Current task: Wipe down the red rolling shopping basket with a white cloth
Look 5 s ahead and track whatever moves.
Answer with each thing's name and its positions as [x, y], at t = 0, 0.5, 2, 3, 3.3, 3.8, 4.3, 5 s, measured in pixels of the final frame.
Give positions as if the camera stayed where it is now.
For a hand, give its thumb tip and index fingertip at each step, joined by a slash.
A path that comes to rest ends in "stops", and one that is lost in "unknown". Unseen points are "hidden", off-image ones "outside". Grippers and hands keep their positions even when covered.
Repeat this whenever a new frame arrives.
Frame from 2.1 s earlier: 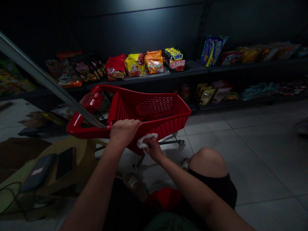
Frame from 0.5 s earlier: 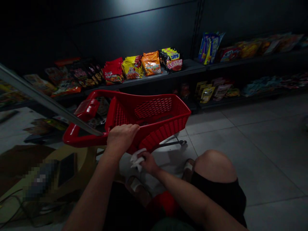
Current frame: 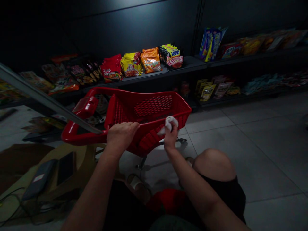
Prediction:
red rolling shopping basket: [141, 120] [141, 120] [142, 120] [137, 122] [135, 121] [132, 122] [127, 121] [124, 121]
white cloth: [169, 124] [169, 124] [155, 141] [163, 122] [183, 115] [163, 132] [150, 144] [170, 120]
left hand: [138, 127]/[136, 128] [138, 127]/[137, 127] [138, 127]/[136, 127] [132, 129]/[130, 132] [131, 129]/[129, 131] [117, 125]/[113, 129] [146, 127]/[148, 133] [140, 131]/[136, 138]
right hand: [168, 128]/[169, 123] [172, 127]/[170, 124] [159, 144]/[156, 143] [168, 124]/[162, 121] [189, 117]/[183, 114] [171, 135]/[164, 128] [154, 149]/[148, 141] [172, 127]/[170, 120]

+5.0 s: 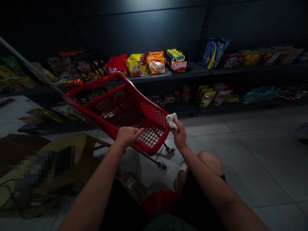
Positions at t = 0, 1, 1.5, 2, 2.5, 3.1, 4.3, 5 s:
red rolling shopping basket: [128, 117] [130, 113] [127, 113] [128, 114] [129, 112] stops
white cloth: [172, 121] [158, 142] [144, 156] [169, 129] [165, 137] [159, 143] [171, 133] [168, 135]
left hand: [143, 129]/[137, 136] [153, 134]/[146, 139] [151, 132]/[146, 137] [151, 133]/[149, 137] [159, 135]/[156, 136] stops
right hand: [173, 127]/[172, 120] [158, 148]/[156, 143] [149, 161]/[144, 154] [168, 133]/[168, 126] [166, 139]/[164, 135] [162, 146]/[160, 142] [168, 139]/[168, 134] [168, 138]/[167, 134]

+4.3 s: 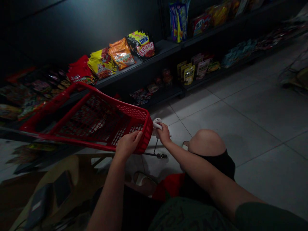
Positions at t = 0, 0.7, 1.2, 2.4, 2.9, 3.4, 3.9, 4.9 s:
white cloth: [157, 124] [155, 128] [158, 124] [156, 123] [150, 134] [144, 155] [148, 151] [150, 141]
right hand: [157, 132]/[155, 126] [156, 131]/[154, 127] [159, 126]/[157, 123] [156, 127]/[155, 124] [153, 133]/[151, 131] [147, 156]/[144, 153] [149, 154]/[145, 147] [152, 140]/[149, 139]

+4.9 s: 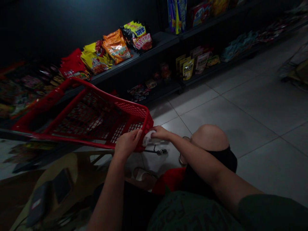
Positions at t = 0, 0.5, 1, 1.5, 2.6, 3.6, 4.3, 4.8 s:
red rolling shopping basket: [96, 118] [94, 117] [94, 117] [94, 116] [96, 116] [102, 127] [109, 125] [119, 127]
white cloth: [149, 137] [154, 119] [152, 114] [139, 156] hidden [148, 111] [140, 140] [136, 122]
left hand: [141, 132]/[140, 133] [141, 130]/[141, 131] [141, 130]/[141, 131] [142, 128]/[142, 130] [143, 131]/[142, 133] [144, 146]/[144, 145] [132, 157]/[134, 155] [126, 166]/[123, 172]
right hand: [151, 136]/[148, 135] [154, 117]/[155, 115] [151, 117]/[155, 107] [144, 158]/[139, 152] unknown

